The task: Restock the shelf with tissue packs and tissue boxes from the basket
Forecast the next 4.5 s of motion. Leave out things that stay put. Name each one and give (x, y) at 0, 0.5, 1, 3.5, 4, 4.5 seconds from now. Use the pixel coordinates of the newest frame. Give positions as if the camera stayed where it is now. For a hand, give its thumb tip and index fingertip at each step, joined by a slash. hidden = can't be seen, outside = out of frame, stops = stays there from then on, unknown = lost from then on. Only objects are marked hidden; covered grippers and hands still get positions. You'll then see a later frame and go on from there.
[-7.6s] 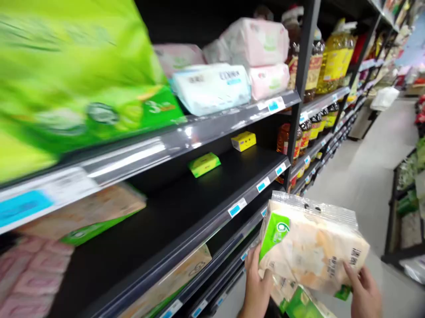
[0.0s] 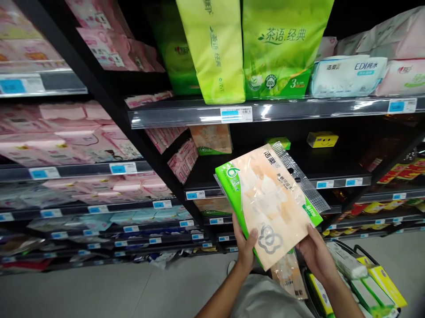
peach and green tissue multipack: (269, 203) (272, 203) (264, 205) (247, 171) (216, 147) (213, 135)
left hand: (252, 228)/(233, 211) (254, 226)/(238, 207) (247, 225)/(235, 210) (224, 174)/(230, 169) (205, 154)/(201, 145) (200, 141)/(192, 130)
right hand: (306, 222)/(299, 212) (306, 221)/(298, 212) (297, 221)/(293, 215) unknown

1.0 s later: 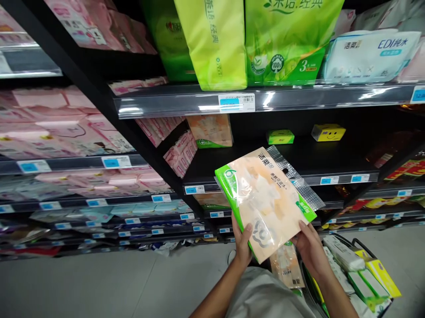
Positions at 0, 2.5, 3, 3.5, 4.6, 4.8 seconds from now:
peach and green tissue multipack: (266, 201) (248, 166) (215, 139) (212, 127) (208, 135) (205, 135)
left hand: (248, 222)/(236, 206) (224, 169)/(230, 163) (203, 147)/(199, 137) (198, 132)/(190, 120) unknown

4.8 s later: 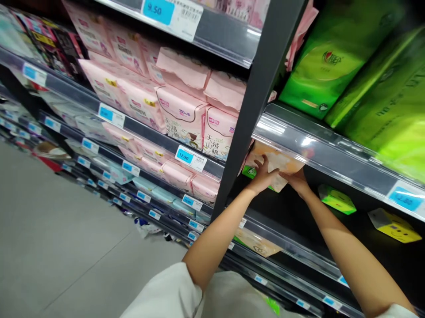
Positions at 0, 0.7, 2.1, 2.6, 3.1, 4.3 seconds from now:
peach and green tissue multipack: (274, 165) (284, 177) stops
peach and green tissue multipack: (271, 305) (271, 305) outside outside outside outside
left hand: (278, 168)/(267, 155) (315, 291)/(317, 284) outside outside outside outside

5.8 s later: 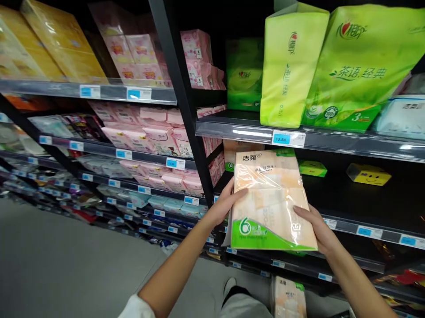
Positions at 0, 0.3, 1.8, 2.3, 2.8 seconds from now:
peach and green tissue multipack: (271, 200) (253, 176) (243, 161) (242, 164) (237, 164)
left hand: (249, 188)/(246, 177) (240, 158)/(235, 151) (239, 164)/(223, 151) (243, 173)/(228, 160) (241, 176)/(230, 158)
right hand: (293, 206)/(288, 201) (270, 174)/(270, 171) (245, 171)/(252, 161) (242, 170)/(248, 162) (253, 186)/(262, 173)

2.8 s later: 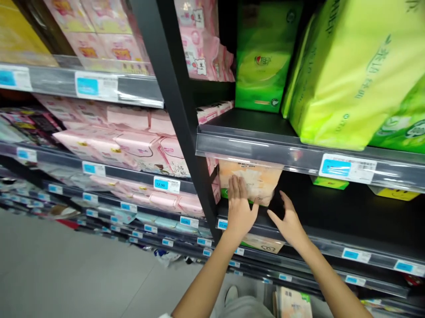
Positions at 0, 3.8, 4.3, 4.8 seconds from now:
peach and green tissue multipack: (294, 304) outside outside outside
right hand: (269, 209)/(279, 190) outside unknown

